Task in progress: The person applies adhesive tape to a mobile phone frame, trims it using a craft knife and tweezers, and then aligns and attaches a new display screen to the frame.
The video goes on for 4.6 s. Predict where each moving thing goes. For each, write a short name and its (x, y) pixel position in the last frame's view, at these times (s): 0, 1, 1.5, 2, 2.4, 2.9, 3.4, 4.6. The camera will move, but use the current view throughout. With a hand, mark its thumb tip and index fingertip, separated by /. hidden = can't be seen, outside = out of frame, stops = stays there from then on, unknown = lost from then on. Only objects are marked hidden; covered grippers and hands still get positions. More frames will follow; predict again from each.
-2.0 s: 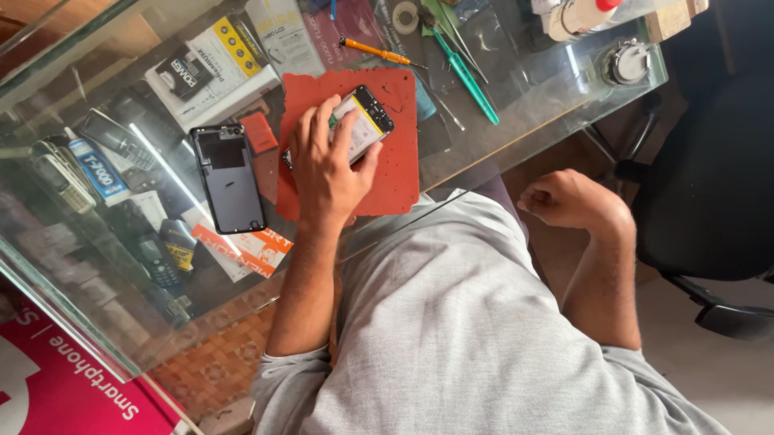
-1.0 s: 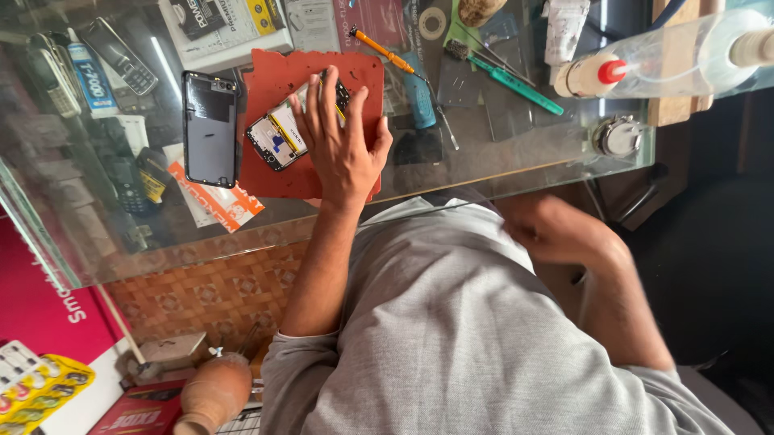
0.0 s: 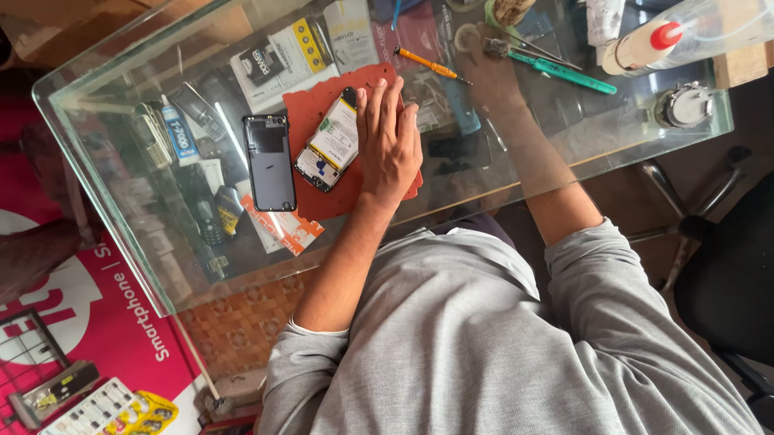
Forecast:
red rubber work mat: (351, 139) (342, 154) stops
white adhesive tape roll: (467, 39) (616, 213) (504, 181) (519, 177) (515, 167) (507, 176) (479, 169) (481, 156)
left hand: (411, 120)/(410, 106) (526, 213)/(536, 194) (497, 180)/(509, 152) (503, 193)/(499, 170) (514, 198)/(502, 159) (507, 210)/(495, 174) (496, 206)/(475, 169) (496, 185)/(479, 158)
right hand: (471, 75)/(462, 56) (607, 211)/(619, 192) (524, 190)/(518, 170) (515, 180)/(509, 170) (512, 184)/(520, 160) (515, 188)/(523, 180) (500, 181)/(503, 174) (508, 163)/(520, 153)

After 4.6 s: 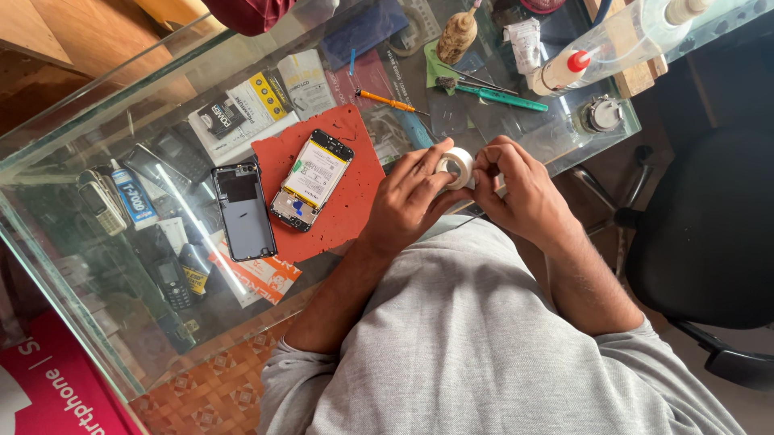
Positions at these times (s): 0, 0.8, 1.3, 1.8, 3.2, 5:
white adhesive tape roll: (453, 168) (486, 200) stops
left hand: (469, 195)/(450, 172) (480, 217)/(485, 197) (478, 199)/(486, 185) (481, 207)/(495, 182) (476, 206)/(496, 182) (485, 207)/(494, 183)
right hand: (476, 173)/(485, 163) (529, 179)/(540, 180) (529, 167)/(540, 170) (534, 167)/(524, 180) (539, 156)/(555, 167) unknown

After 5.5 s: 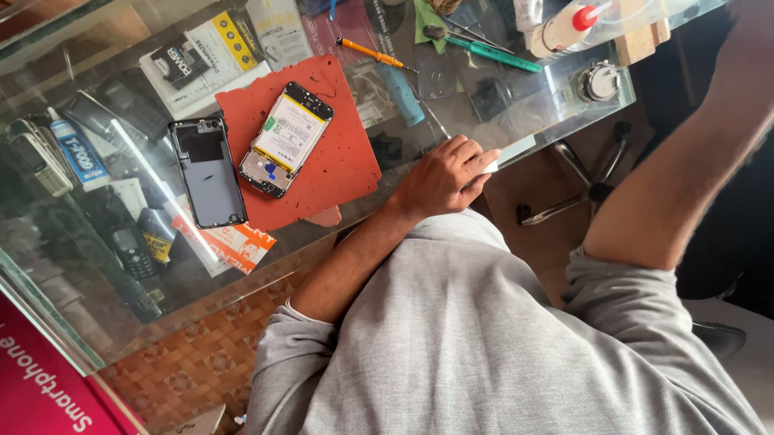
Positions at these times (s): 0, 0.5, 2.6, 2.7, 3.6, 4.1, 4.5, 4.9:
white adhesive tape roll: (487, 164) (483, 162) (488, 164) (488, 163) (503, 177) (479, 168) (485, 168) (487, 168)
silver craft knife: hidden hidden hidden hidden hidden (589, 127) (571, 80) (541, 112)
left hand: (486, 177)/(497, 151) (486, 176)/(494, 149) (490, 176)/(498, 150) (489, 176)/(497, 150) (505, 192)/(513, 170) (483, 180)/(489, 155) (487, 178)/(495, 155) (488, 179)/(498, 153)
right hand: (702, 38)/(685, 35) (526, 133)/(517, 130) (728, 85)/(734, 64) (692, 124)/(692, 105) (506, 167)/(509, 149) (577, 134)/(584, 149) (554, 73)/(549, 74) (513, 94)/(517, 84)

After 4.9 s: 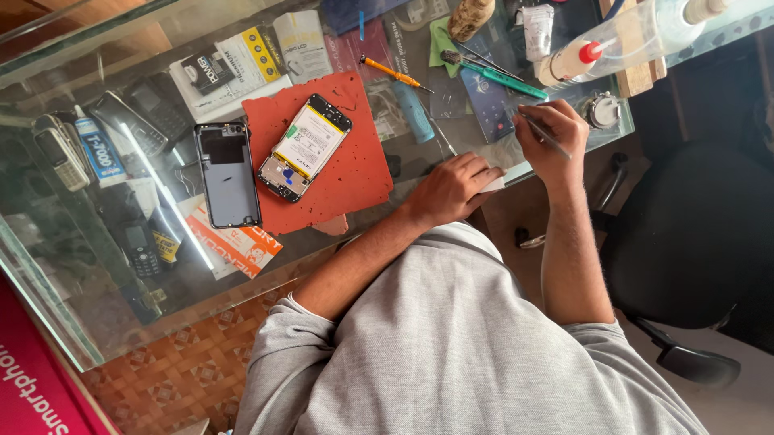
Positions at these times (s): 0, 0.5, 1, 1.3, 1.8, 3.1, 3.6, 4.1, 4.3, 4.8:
white adhesive tape roll: (492, 184) (494, 185) (491, 184) (493, 180) (498, 177) (513, 163) (505, 171) stops
silver craft knife: (544, 134) (555, 133) (599, 190) (551, 191) hidden (569, 194) (557, 188) (530, 214) (542, 211) (570, 186)
left hand: (493, 194)/(503, 170) (489, 197)/(502, 172) (490, 195)/(501, 170) (491, 193)/(499, 170) (498, 184)/(502, 169) (506, 175)/(518, 152) (500, 177)/(511, 158) stops
right hand: (519, 116)/(523, 107) (540, 118)/(540, 116) (597, 175)/(585, 180) (555, 170)/(554, 162) (476, 127)/(472, 124) (549, 165)/(551, 160) (535, 164)/(539, 158) (521, 182)/(522, 173) (533, 179)/(531, 169) (565, 155)/(565, 152)

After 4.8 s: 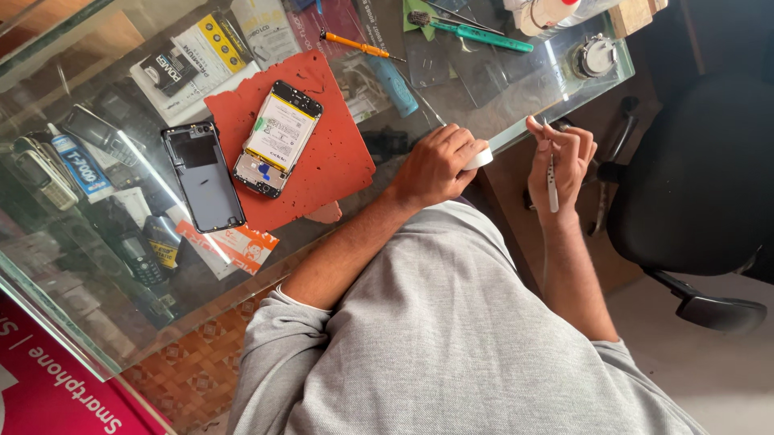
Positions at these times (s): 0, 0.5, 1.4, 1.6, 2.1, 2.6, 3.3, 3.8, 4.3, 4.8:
silver craft knife: (550, 169) (528, 183) (530, 185) (542, 184) (539, 172) (523, 184) (515, 187) (514, 188) (514, 187) (520, 190)
right hand: (543, 137)/(542, 134) (532, 153)/(528, 137) (522, 157)/(516, 147) (533, 154)/(526, 142) (519, 154)/(522, 147) (503, 160)/(503, 161) (494, 163)/(503, 172) (495, 164)/(503, 172) (495, 163)/(504, 174) (500, 167)/(505, 166)

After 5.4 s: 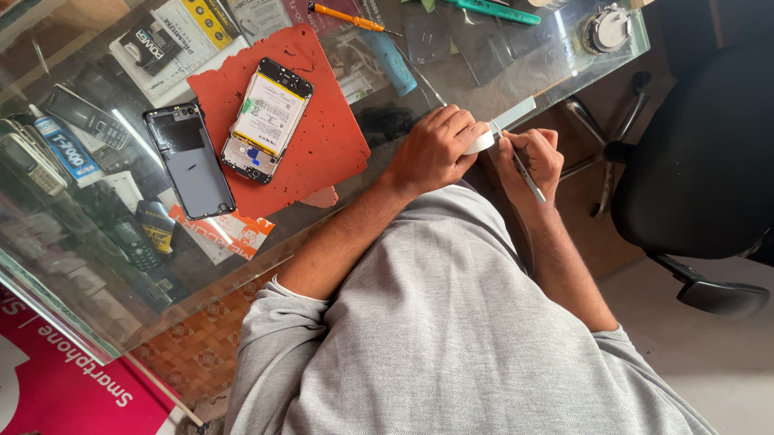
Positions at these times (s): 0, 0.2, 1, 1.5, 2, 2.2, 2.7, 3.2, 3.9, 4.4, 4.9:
right hand: (501, 141)/(506, 146) (504, 143)/(507, 145) (502, 145)/(507, 151) (500, 143)/(509, 152) (499, 144)/(506, 152) (499, 145)/(507, 152) (499, 147)/(507, 153) (500, 148)/(506, 155) (501, 150)/(509, 157) (504, 152)/(511, 158) (507, 152)/(517, 162)

